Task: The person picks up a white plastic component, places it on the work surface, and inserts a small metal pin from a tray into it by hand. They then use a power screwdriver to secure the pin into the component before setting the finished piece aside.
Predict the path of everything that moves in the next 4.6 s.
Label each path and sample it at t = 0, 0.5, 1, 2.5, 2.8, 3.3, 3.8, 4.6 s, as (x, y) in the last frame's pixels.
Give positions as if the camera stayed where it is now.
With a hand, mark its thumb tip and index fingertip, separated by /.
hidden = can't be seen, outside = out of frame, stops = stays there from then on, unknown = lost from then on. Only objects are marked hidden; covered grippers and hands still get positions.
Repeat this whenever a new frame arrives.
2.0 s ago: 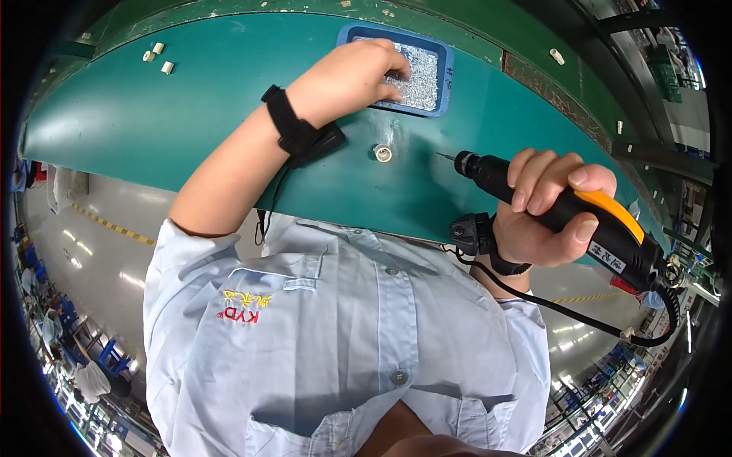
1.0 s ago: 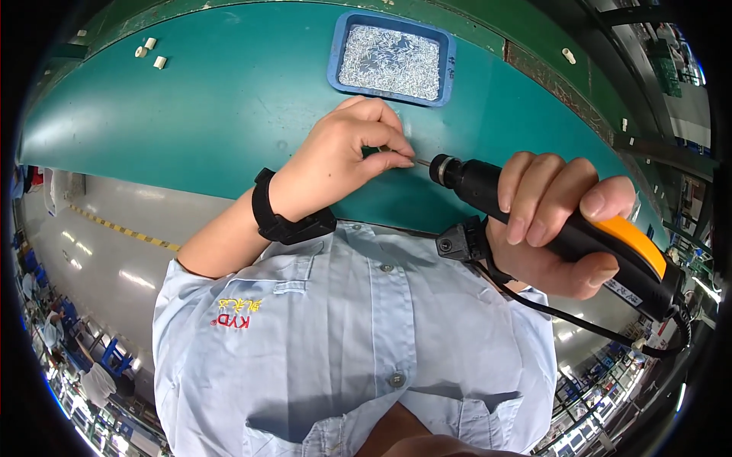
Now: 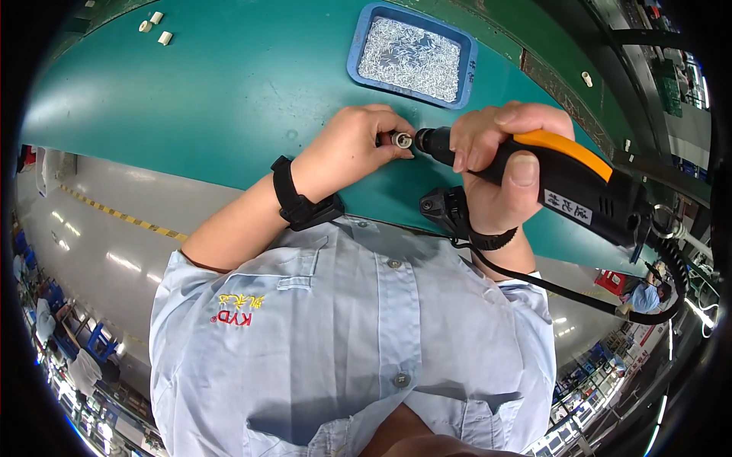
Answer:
black and orange power screwdriver: (543, 177) (533, 153) (578, 210) (575, 242) (568, 214) (546, 180) (533, 162) (593, 219)
white plastic socket: (403, 141) (405, 141) (400, 138) (400, 138) (400, 138) (403, 139) (404, 139) (391, 12)
left hand: (406, 153)/(411, 136) (408, 155)/(409, 137) (412, 67)/(414, 55) (413, 169)/(410, 156) (407, 138)/(405, 119) (402, 146)/(405, 124) (402, 144)/(406, 126) (395, 24)/(394, 5)
right hand: (531, 163)/(507, 114) (498, 137)/(479, 98) (607, 245)/(593, 172) (612, 299)/(602, 218) (585, 225)/(568, 146) (528, 172)/(521, 116) (529, 159)/(509, 106) (630, 280)/(629, 201)

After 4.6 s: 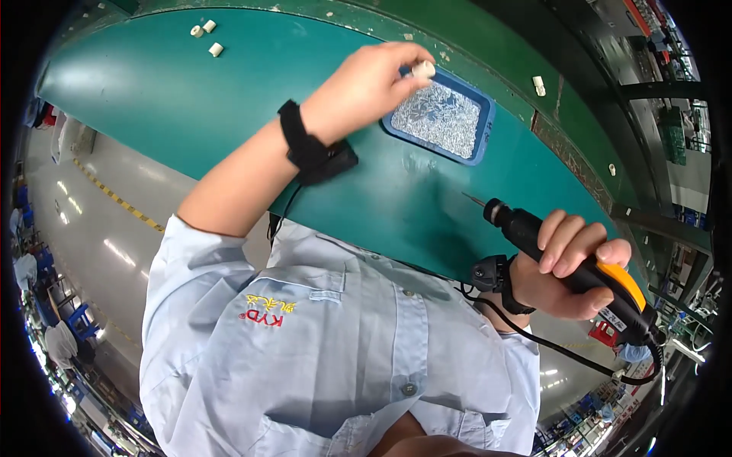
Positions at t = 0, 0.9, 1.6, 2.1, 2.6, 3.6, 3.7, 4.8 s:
black and orange power screwdriver: (575, 266) (574, 258) (574, 276) (577, 273) (573, 282) (553, 252) (551, 249) (559, 256)
white plastic socket: (423, 71) (521, 90) stops
white plastic socket: hidden outside (424, 189) (424, 189) hidden (427, 189) stops
small metal screw: hidden hidden hidden (453, 114) (448, 202) (450, 203) (449, 202) hidden
left hand: (426, 84)/(427, 65) outside (432, 153)/(440, 136) (445, 116)/(448, 110) (440, 193)/(446, 185) (425, 202)/(430, 186) (425, 201)/(431, 185) (432, 189)/(438, 175)
right hand: (605, 314)/(606, 252) (587, 272)/(580, 231) (587, 307)/(585, 249) (589, 305)/(589, 245) (606, 334)/(613, 268) (557, 257)/(555, 200) (554, 252)/(553, 197) (586, 292)/(583, 223)

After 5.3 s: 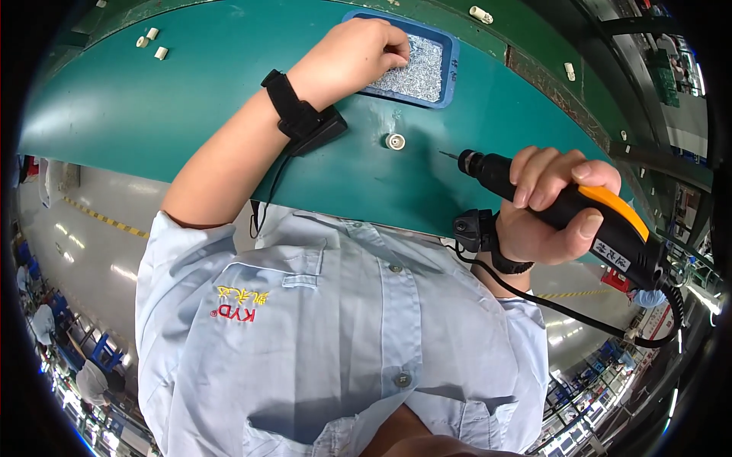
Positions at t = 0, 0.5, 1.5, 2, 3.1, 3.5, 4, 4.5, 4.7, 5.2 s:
black and orange power screwdriver: (568, 213) (568, 209) (553, 206) (529, 164) (567, 202) (576, 191) (577, 184) (581, 207) (581, 211) (582, 220)
white plastic socket: (396, 142) (396, 142) (396, 142) (397, 142) outside outside outside hidden hidden hidden
white plastic socket: hidden hidden hidden hidden hidden outside outside (401, 141) stops
small metal screw: hidden (397, 62) (402, 154) hidden hidden hidden hidden hidden hidden hidden
left hand: (400, 64)/(396, 57) (395, 55)/(396, 49) (403, 153)/(402, 133) (392, 151)/(401, 134) outside outside outside (400, 156)/(411, 139) (400, 151)/(409, 133) (399, 75)/(402, 66)
right hand: (596, 243)/(581, 169) (599, 243)/(583, 161) (590, 241)/(566, 140) (520, 152)/(498, 99) (594, 235)/(580, 172) (598, 208)/(583, 161) (594, 200)/(580, 151) (604, 246)/(593, 174) unknown

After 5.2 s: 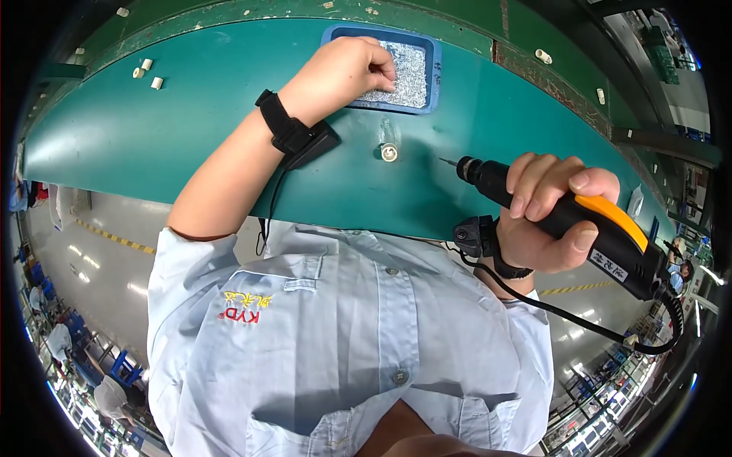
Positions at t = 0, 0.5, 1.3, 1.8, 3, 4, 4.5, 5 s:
black and orange power screwdriver: (568, 219) (564, 217) (547, 243) (540, 230) (486, 162) (519, 340) (559, 219) (541, 221)
small metal screw: hidden (394, 78) (409, 174) (388, 178) hidden hidden hidden hidden
left hand: (386, 85)/(388, 76) (389, 75)/(389, 58) (396, 172)/(399, 167) (402, 164)/(401, 151) (400, 162)/(404, 148) (389, 74)/(389, 67) (399, 149)/(406, 140) (401, 167)/(398, 160)
right hand: (590, 261)/(580, 182) (587, 259)/(576, 173) (598, 312)/(595, 220) (579, 283)/(553, 182) (469, 181)/(466, 116) (551, 437)/outside (604, 281)/(601, 198) (582, 284)/(574, 189)

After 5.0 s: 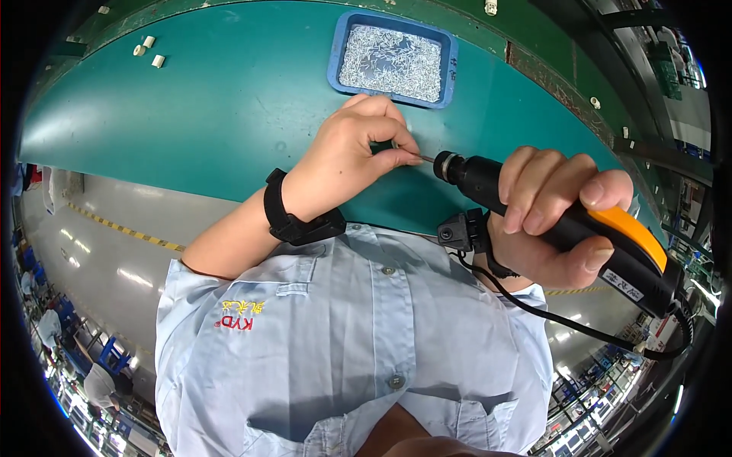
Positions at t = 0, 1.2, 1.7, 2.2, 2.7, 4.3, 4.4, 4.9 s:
black and orange power screwdriver: (566, 224) (529, 161) (533, 154) (569, 209) (573, 183) (582, 212) (582, 213) (585, 199)
white plastic socket: hidden (400, 143) (398, 139) outside outside stops
white plastic socket: hidden hidden hidden outside outside (399, 137) stops
left hand: (411, 161)/(409, 153) (403, 153)/(407, 132) (404, 154)/(407, 135) outside outside (404, 58)/(410, 51) (403, 57)/(408, 50) (391, 73)/(396, 64)
right hand: (602, 289)/(600, 195) (507, 145)/(494, 107) (522, 154)/(504, 100) (582, 228)/(572, 177) (582, 192)/(571, 152) (588, 219)/(580, 165) (586, 221)/(581, 164) (585, 212)/(583, 133)

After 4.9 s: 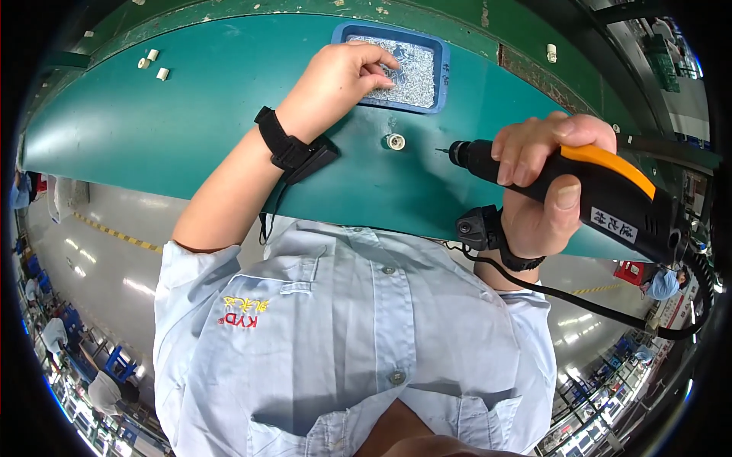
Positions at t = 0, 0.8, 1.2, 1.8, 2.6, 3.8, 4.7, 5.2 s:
black and orange power screwdriver: (568, 186) (569, 213) (552, 212) (524, 163) (495, 128) (556, 193) (537, 170) (511, 133)
small metal screw: (393, 85) (422, 153) (416, 163) (388, 138) hidden hidden hidden hidden
small metal screw: hidden hidden hidden hidden hidden (412, 111) (398, 143) hidden
left hand: (385, 80)/(390, 71) (410, 147)/(411, 140) (403, 168)/(408, 157) (401, 152)/(405, 137) (402, 154)/(406, 137) (401, 112)/(398, 103) (395, 153)/(401, 133) (393, 150)/(404, 134)
right hand: (566, 197)/(564, 124) (624, 261)/(620, 187) (604, 258)/(593, 176) (515, 147)/(513, 100) (467, 105)/(459, 80) (608, 228)/(596, 145) (549, 157)/(528, 106) (474, 105)/(473, 76)

